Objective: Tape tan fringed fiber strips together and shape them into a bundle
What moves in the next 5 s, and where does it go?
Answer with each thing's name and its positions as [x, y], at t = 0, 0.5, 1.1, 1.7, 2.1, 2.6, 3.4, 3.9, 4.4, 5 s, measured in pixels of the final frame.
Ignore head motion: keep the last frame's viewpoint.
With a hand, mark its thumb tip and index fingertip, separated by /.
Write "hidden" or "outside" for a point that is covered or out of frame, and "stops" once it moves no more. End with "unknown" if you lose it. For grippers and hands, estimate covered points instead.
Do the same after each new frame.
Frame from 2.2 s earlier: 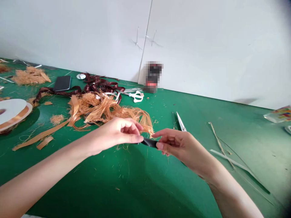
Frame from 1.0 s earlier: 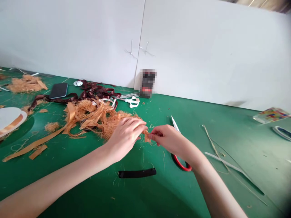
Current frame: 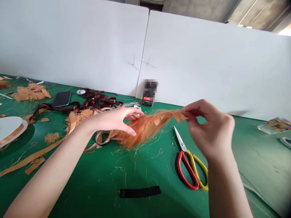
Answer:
left hand: [136, 131]/[144, 115] [115, 100]/[112, 90] [146, 120]/[153, 117] [145, 114]/[148, 120] [142, 112]/[143, 114] [146, 122]/[148, 115] [153, 120]/[152, 114] [150, 116]/[157, 108] [140, 111]/[142, 110] [148, 133]/[149, 126]

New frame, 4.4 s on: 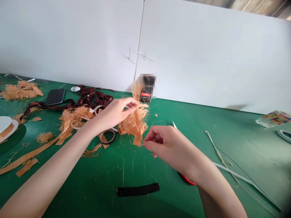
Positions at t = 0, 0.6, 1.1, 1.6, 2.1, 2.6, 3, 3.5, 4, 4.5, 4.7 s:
tan fringed fiber strip: [135, 121] [137, 124] [138, 124] [138, 123] [137, 123] [140, 123] [142, 124] [143, 126] [144, 128] [143, 124] [145, 127]
left hand: [136, 107]/[138, 106] [145, 130]/[146, 122] [144, 114]/[149, 118] [143, 113]/[148, 105] [142, 108]/[148, 101] [141, 114]/[151, 107] [143, 113]/[153, 108] [148, 114]/[154, 115] [145, 117]/[154, 117] [143, 110]/[153, 109] [146, 117]/[154, 111]
right hand: [149, 143]/[149, 149] [149, 129]/[151, 134] [152, 121]/[154, 128] [153, 121]/[155, 128] [153, 118]/[153, 125] [154, 114]/[155, 124] [157, 111]/[160, 122] [155, 113]/[156, 124] [151, 120]/[152, 130] [155, 114]/[157, 125] [155, 113]/[160, 129]

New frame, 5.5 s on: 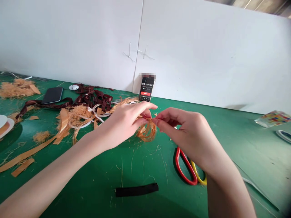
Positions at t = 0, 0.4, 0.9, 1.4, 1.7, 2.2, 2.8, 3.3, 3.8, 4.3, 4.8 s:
tan fringed fiber strip: [145, 129] [146, 128] [145, 127] [146, 129] [148, 132] [146, 130] [147, 118] [143, 88] [128, 106] [131, 115] [132, 122]
left hand: [146, 120]/[156, 107] [148, 117]/[156, 109] [147, 114]/[151, 104] [150, 118]/[153, 110] [150, 120]/[157, 119] [148, 121]/[156, 110] [135, 108]/[141, 91] [131, 99]/[133, 97] [143, 109]/[140, 108] [138, 108]/[134, 106] [140, 106]/[141, 112]
right hand: [159, 121]/[157, 127] [157, 118]/[160, 124] [156, 120]/[157, 127] [156, 121]/[157, 128] [154, 122]/[156, 132] [156, 122]/[159, 131] [177, 110]/[181, 120] [166, 107]/[170, 109] [143, 115]/[145, 122] [145, 116]/[146, 126] [148, 119]/[149, 126]

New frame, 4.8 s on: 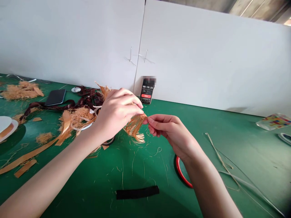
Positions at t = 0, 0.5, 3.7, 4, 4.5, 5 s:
tan fringed fiber strip: [133, 124] [133, 125] [135, 127] [136, 126] [136, 126] [136, 130]
white tape roll: hidden hidden hidden [101, 111] [92, 99] [115, 109]
right hand: [148, 122]/[150, 129] [147, 123]/[149, 130] [173, 144]/[172, 148] [174, 144]/[172, 148] [174, 144]/[173, 145] [162, 135]/[167, 123]

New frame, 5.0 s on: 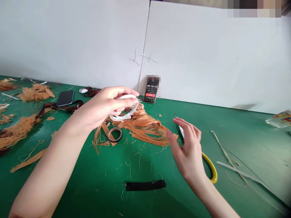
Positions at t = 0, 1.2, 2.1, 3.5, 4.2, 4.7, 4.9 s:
white tape roll: [124, 108] [155, 123] [157, 125] [146, 134] [143, 131] [138, 137] [137, 138]
left hand: [136, 100]/[137, 97] [154, 138]/[154, 135] [161, 125]/[164, 129] [154, 122]/[147, 140] [153, 128]/[153, 134] [155, 135]/[143, 148] [154, 137]/[141, 151]
right hand: [169, 131]/[173, 120] [156, 118]/[154, 116] [154, 125]/[154, 129] [155, 128]/[153, 127] [155, 126]/[151, 127] [155, 131]/[159, 137] [153, 136]/[159, 138]

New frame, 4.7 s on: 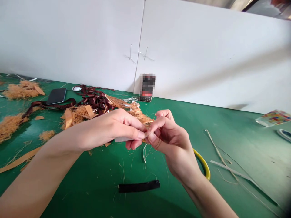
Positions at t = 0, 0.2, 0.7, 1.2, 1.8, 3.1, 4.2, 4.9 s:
tan fringed fiber strip: [139, 115] [139, 115] [139, 115] [139, 115] [139, 115] [139, 122] [150, 129] [149, 129]
white tape roll: [130, 137] [128, 139] [125, 141] [123, 144] [140, 194] [80, 127] stops
small piece of white tape: hidden hidden hidden hidden hidden hidden [223, 101] [211, 104]
left hand: [146, 136]/[134, 150] [146, 137]/[131, 153] [145, 141]/[129, 152] [143, 144]/[131, 155] [160, 186]/[150, 209] [152, 138]/[157, 132] [161, 115]/[160, 110] [157, 114]/[158, 113]
right hand: [147, 131]/[151, 137] [144, 137]/[151, 139] [146, 149]/[152, 143] [146, 155]/[153, 146] [157, 200]/[166, 196] [154, 145]/[162, 133] [217, 102]/[220, 101] [207, 106]/[219, 98]

